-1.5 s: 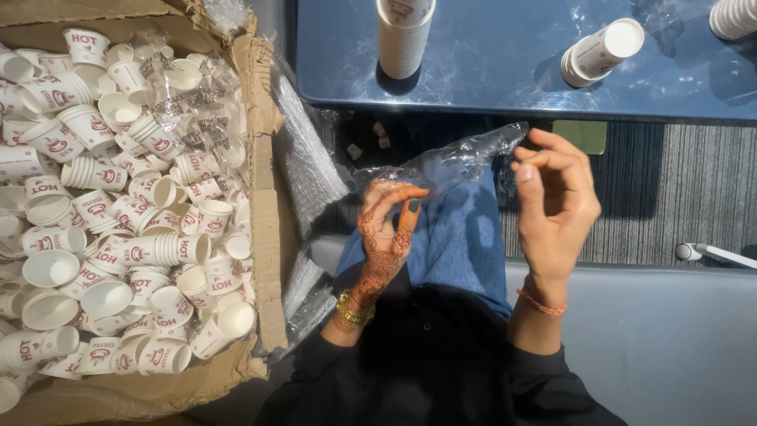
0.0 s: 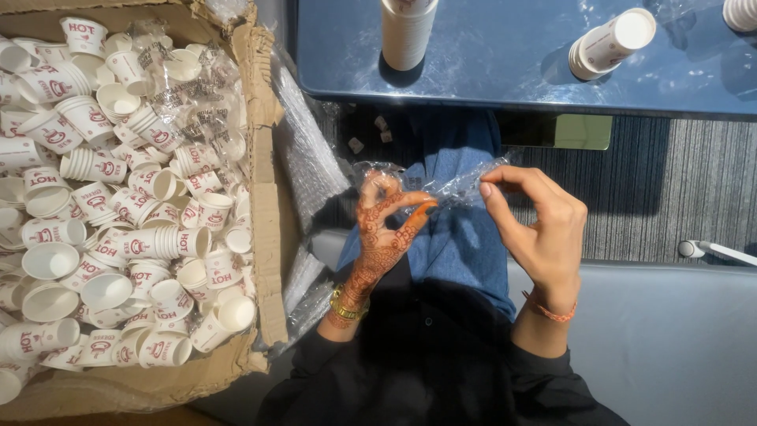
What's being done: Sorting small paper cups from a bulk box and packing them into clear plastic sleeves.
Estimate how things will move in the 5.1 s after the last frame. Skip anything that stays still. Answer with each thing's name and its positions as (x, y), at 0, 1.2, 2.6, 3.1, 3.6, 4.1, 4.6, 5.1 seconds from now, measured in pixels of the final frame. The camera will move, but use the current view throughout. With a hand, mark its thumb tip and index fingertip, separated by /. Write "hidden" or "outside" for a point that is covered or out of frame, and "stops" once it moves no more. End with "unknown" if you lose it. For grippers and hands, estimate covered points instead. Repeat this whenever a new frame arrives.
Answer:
clear plastic sleeve: (444, 187) (457, 188) (463, 199) (498, 258) (609, 77) outside outside outside
tall stack of white paper cups: (407, 27) (407, 27) (407, 27) (407, 27) (407, 27) (407, 27) (407, 27) outside
left hand: (434, 214)/(428, 197) (430, 209)/(423, 181) (392, 162)/(406, 133) (440, 141)/(445, 86) outside outside (395, 34)/outside outside
right hand: (487, 184)/(491, 172) (523, 191)/(535, 180) (507, 173)/(500, 150) (461, 164)/(470, 123) outside outside (449, 18)/outside (387, 8)/outside

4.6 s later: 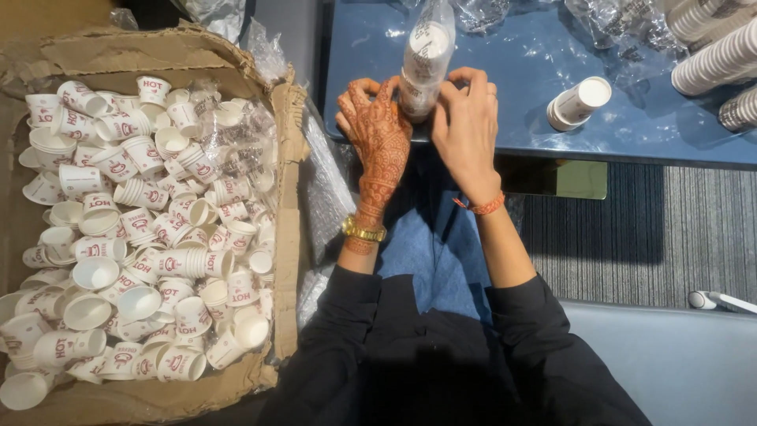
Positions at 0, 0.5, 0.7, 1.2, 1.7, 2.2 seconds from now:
clear plastic sleeve: (426, 57) (427, 54) (423, 60) (418, 59) (449, 36) (433, 38)
tall stack of white paper cups: (423, 71) (424, 69) (422, 70) (417, 65) (444, 48) (431, 44)
left hand: (403, 115)/(396, 80) (380, 75)/(378, 50) (449, 86)/(400, 36) (442, 93)/(402, 63) (455, 128)/(417, 65) (417, 102)/(406, 62)
right hand: (444, 102)/(440, 90) (400, 96)/(450, 36) (412, 103)/(437, 62) (437, 121)/(448, 62) (424, 84)/(453, 42) (422, 129)/(455, 40)

